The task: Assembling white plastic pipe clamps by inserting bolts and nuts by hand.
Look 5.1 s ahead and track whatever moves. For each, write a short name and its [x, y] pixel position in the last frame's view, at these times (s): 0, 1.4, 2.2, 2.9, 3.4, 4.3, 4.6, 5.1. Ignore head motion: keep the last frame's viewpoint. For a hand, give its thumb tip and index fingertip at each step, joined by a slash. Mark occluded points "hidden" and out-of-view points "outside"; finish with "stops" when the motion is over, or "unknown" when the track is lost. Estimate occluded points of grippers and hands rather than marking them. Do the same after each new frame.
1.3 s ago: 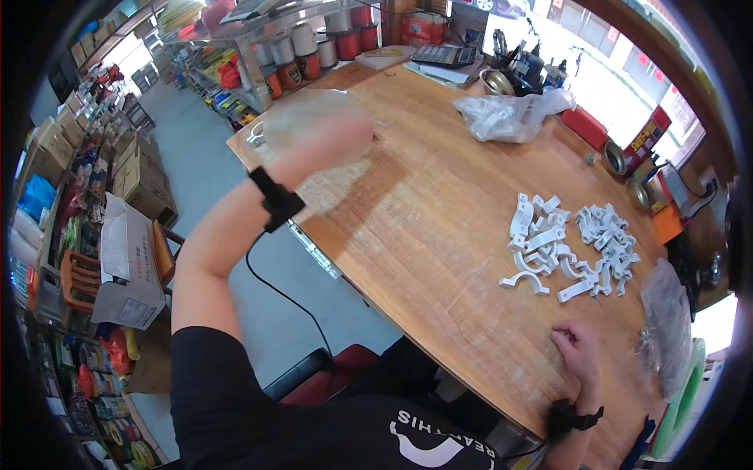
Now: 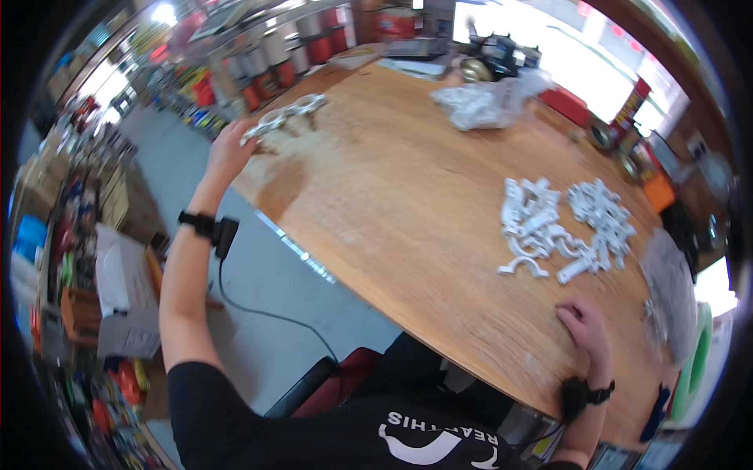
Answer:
assembled white plastic pipe clamp: [255, 133] [256, 162] stops
left hand: [254, 139]/[252, 129] [637, 264]/[641, 265] [606, 295]/[620, 254] [604, 289]/[616, 251] [600, 283]/[610, 249] [600, 283]/[606, 250] stops
right hand: [559, 313]/[560, 309] [608, 260]/[608, 253] [622, 276]/[611, 273] [620, 271]/[611, 270] [620, 273]/[613, 266] [622, 268]/[611, 264] [619, 270]/[610, 264] [627, 273]/[617, 263]

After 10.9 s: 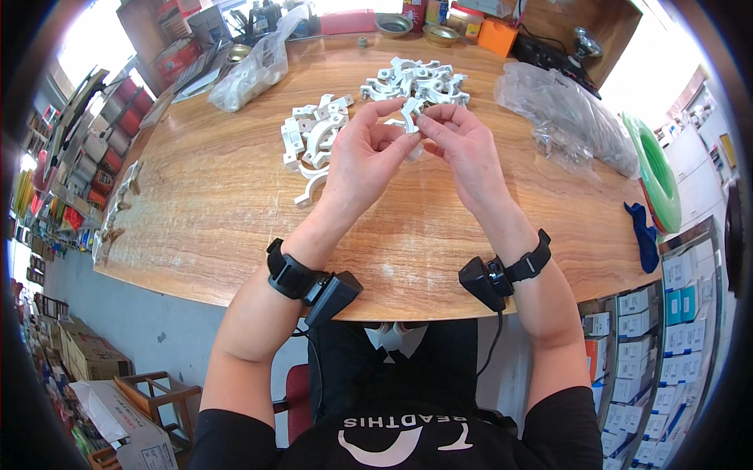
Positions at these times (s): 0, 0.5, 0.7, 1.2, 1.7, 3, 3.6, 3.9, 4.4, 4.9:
white plastic pipe clamp half with bolts: [412, 128] [410, 128] [409, 128] [410, 128] [407, 127] [408, 130] [411, 131] [397, 140] [388, 153] [396, 156]
small metal nut: [421, 118] [421, 119] [420, 120] [420, 119] [420, 119] hidden hidden hidden [438, 175] [438, 175]
left hand: [412, 138]/[400, 105] [413, 137]/[398, 106] [411, 139]/[397, 107] [411, 138]/[397, 107] [411, 137]/[397, 108] [411, 139]/[399, 111] [413, 140]/[402, 116] [397, 127]/[391, 113] [400, 121]/[406, 138] [400, 125]/[410, 129]
right hand: [438, 106]/[417, 115] [436, 106]/[417, 113] [432, 110]/[414, 119] [429, 113]/[411, 121] [443, 104]/[414, 119] [418, 123]/[419, 124] [420, 126]/[423, 121] [428, 156]/[432, 148] [420, 133]/[415, 121] [422, 128]/[413, 118]

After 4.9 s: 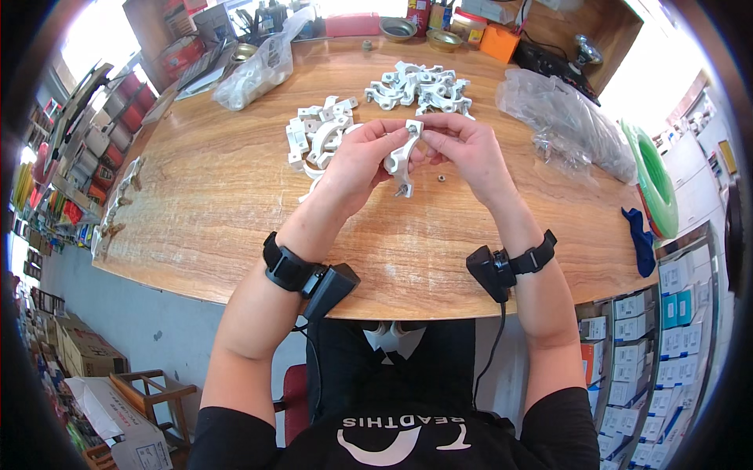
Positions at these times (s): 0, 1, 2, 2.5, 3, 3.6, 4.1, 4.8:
white plastic pipe clamp half with bolts: [400, 159] [404, 171] [393, 138] [430, 171] [432, 142] [428, 138] [426, 138] [421, 136]
left hand: [405, 128]/[415, 132] [412, 136]/[422, 138] [377, 105]/[385, 101] [418, 155]/[406, 103] [429, 157]/[426, 103] [427, 149]/[420, 110] [424, 146]/[419, 117] [422, 143]/[412, 116]
right hand: [426, 131]/[418, 121] [440, 130]/[431, 128] [420, 131]/[412, 138] [441, 160]/[440, 145] [441, 128]/[442, 127] [437, 127]/[442, 129] [440, 113]/[430, 126] [435, 119]/[427, 122]

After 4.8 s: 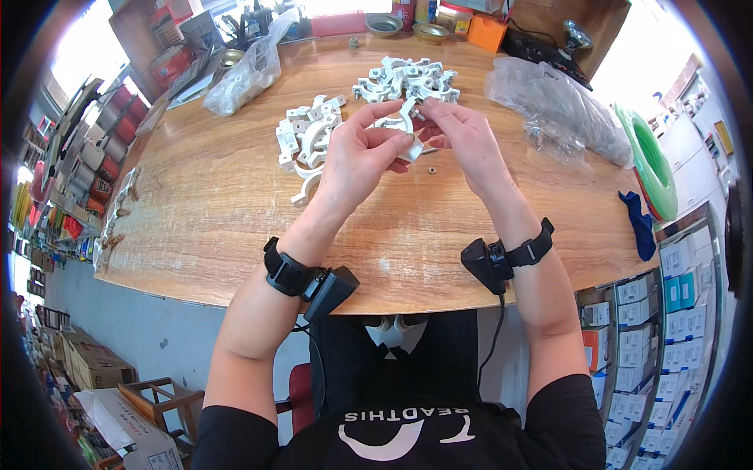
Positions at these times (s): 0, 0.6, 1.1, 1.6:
white plastic pipe clamp half with bolts: [409, 129] [395, 136] [401, 132] [399, 132]
left hand: [409, 136]/[399, 109] [396, 143]/[391, 114] stops
right hand: [422, 111]/[415, 115] [407, 116]/[403, 127] [415, 109]/[405, 119] [415, 109]/[403, 115]

